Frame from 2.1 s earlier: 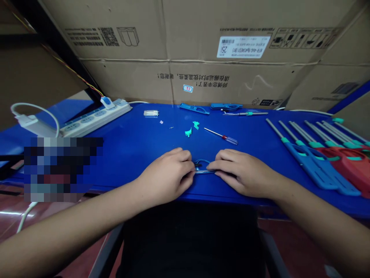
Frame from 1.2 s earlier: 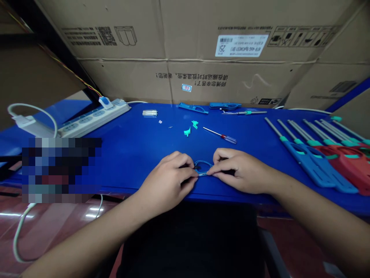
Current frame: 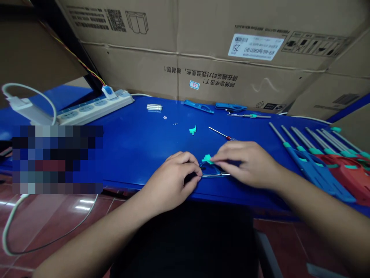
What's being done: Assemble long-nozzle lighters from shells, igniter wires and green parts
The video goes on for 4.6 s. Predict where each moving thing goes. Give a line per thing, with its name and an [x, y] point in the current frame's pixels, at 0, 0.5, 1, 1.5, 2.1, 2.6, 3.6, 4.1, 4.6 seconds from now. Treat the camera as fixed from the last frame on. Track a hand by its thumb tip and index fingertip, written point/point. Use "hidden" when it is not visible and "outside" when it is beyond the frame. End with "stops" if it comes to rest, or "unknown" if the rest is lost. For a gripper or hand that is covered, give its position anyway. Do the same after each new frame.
green plastic trigger: [207, 159] [208, 170] [207, 171] [206, 171] [207, 172] [204, 172] stops
left hand: [198, 177]/[203, 178] [200, 177]/[205, 179] [195, 183]/[202, 180] [197, 182]/[203, 181] [196, 182]/[202, 180] [197, 182]/[203, 180] [197, 180]/[201, 179] [197, 184]/[200, 186] [196, 181]/[204, 182]
right hand: [217, 160]/[209, 162] [218, 174]/[207, 177] [219, 175]/[207, 179] [216, 174]/[206, 174] [218, 175]/[208, 177] [217, 179]/[204, 181] [212, 176]/[211, 183] [210, 178]/[210, 180] [209, 179]/[208, 180]

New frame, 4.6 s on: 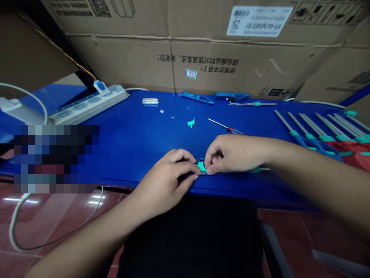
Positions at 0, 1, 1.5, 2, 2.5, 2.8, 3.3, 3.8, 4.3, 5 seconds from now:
green plastic trigger: [201, 166] [198, 166] [199, 165] [202, 165] [199, 165] [198, 166] [197, 165] [196, 164] [194, 164] hidden
left hand: [195, 176]/[204, 177] [192, 175]/[198, 161] [192, 175]/[199, 162] [194, 179]/[196, 167] [192, 172]/[193, 172] [188, 170]/[189, 171] [190, 172]/[191, 172] [187, 173]/[191, 174] [186, 182]/[192, 165] [203, 176]/[215, 173]
right hand: [209, 174]/[208, 174] [198, 172]/[206, 173] [198, 172]/[205, 173] [209, 172]/[211, 171] [218, 176]/[211, 176] [217, 174]/[211, 175] [217, 173]/[208, 173] [217, 176]/[192, 174] [213, 173]/[189, 174] [221, 167]/[210, 170]

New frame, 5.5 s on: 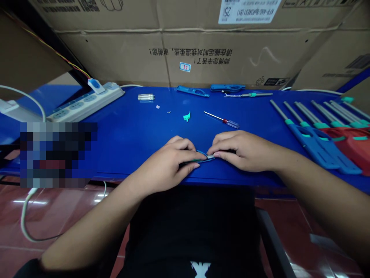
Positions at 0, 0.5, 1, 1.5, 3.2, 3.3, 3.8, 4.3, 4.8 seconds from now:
green plastic trigger: hidden [191, 159] [189, 157] [193, 155] [193, 150] stops
clear fuel tank: [146, 99] [146, 99] [146, 99] [146, 99] [144, 102] [144, 102] [188, 109] stops
small white valve piece: [158, 107] [158, 107] [158, 107] [158, 107] hidden [161, 104] [176, 105] [197, 107] [195, 106]
left hand: [198, 165]/[211, 158] [199, 165]/[208, 159] [196, 163]/[203, 154] [185, 164]/[185, 154] [150, 107]/[147, 104] [148, 106]/[146, 103] [193, 114]/[200, 107] [194, 113]/[198, 112] [191, 110]/[198, 110]

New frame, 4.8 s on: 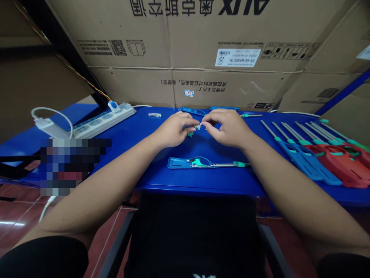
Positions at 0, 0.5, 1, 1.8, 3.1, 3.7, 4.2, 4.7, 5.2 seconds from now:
clear fuel tank: [193, 128] [193, 128] [193, 128] [193, 130] [180, 165] [182, 164] stops
small white valve piece: [199, 126] [200, 127] [199, 127] [200, 129] [187, 164] stops
left hand: [195, 129]/[201, 128] [195, 127]/[201, 128] [195, 127]/[201, 129] [193, 129]/[202, 129] [182, 167]/[188, 161] [184, 167]/[190, 162] stops
right hand: [205, 125]/[203, 128] [206, 129]/[204, 131] [206, 128]/[204, 130] [205, 128]/[202, 131] [196, 167]/[193, 168] stops

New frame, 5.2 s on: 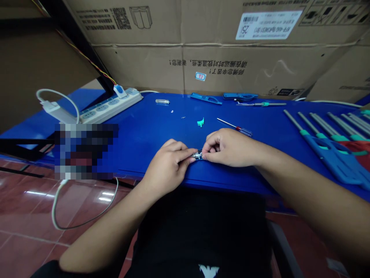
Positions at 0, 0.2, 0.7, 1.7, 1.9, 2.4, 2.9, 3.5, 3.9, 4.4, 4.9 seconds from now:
open blue long-nozzle lighter: [212, 155] [212, 155] [212, 155] [204, 156] [203, 156] [209, 152] [203, 153] [209, 153] [214, 154] [213, 157] [212, 157]
left hand: [194, 157]/[201, 153] [195, 158]/[202, 154] [194, 158]/[200, 153] [188, 151]/[193, 146] [190, 152]/[193, 152] [190, 150]/[193, 151] [186, 144]/[190, 145] [186, 147]/[194, 145] [198, 153]/[203, 150] [199, 149]/[203, 151] [199, 149]/[202, 152]
right hand: [206, 157]/[205, 161] [205, 158]/[205, 161] [207, 151]/[206, 155] [204, 153]/[203, 156] [203, 153]/[204, 155] [208, 147]/[203, 149] [207, 154]/[201, 152] [211, 155]/[202, 147] [216, 155]/[217, 155] [212, 155]/[212, 160] [210, 155]/[212, 161]

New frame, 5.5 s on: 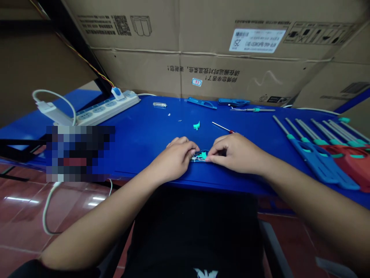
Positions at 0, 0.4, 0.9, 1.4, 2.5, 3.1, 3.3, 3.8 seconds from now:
open blue long-nozzle lighter: [209, 158] [214, 160] [218, 160] [219, 160] [217, 160] [213, 157] stops
left hand: [195, 151]/[199, 153] [196, 149]/[200, 151] [218, 164]/[221, 157] [216, 164]/[222, 162] [216, 163]/[218, 159] [190, 155]/[194, 153] [189, 155]/[194, 153] [187, 150]/[188, 152]
right hand: [207, 158]/[209, 160] [230, 156]/[224, 155] [229, 160]/[222, 161] [229, 160]/[221, 162] [226, 161]/[224, 165] [220, 162]/[215, 156] [212, 165]/[203, 153] [220, 110]/[217, 110]

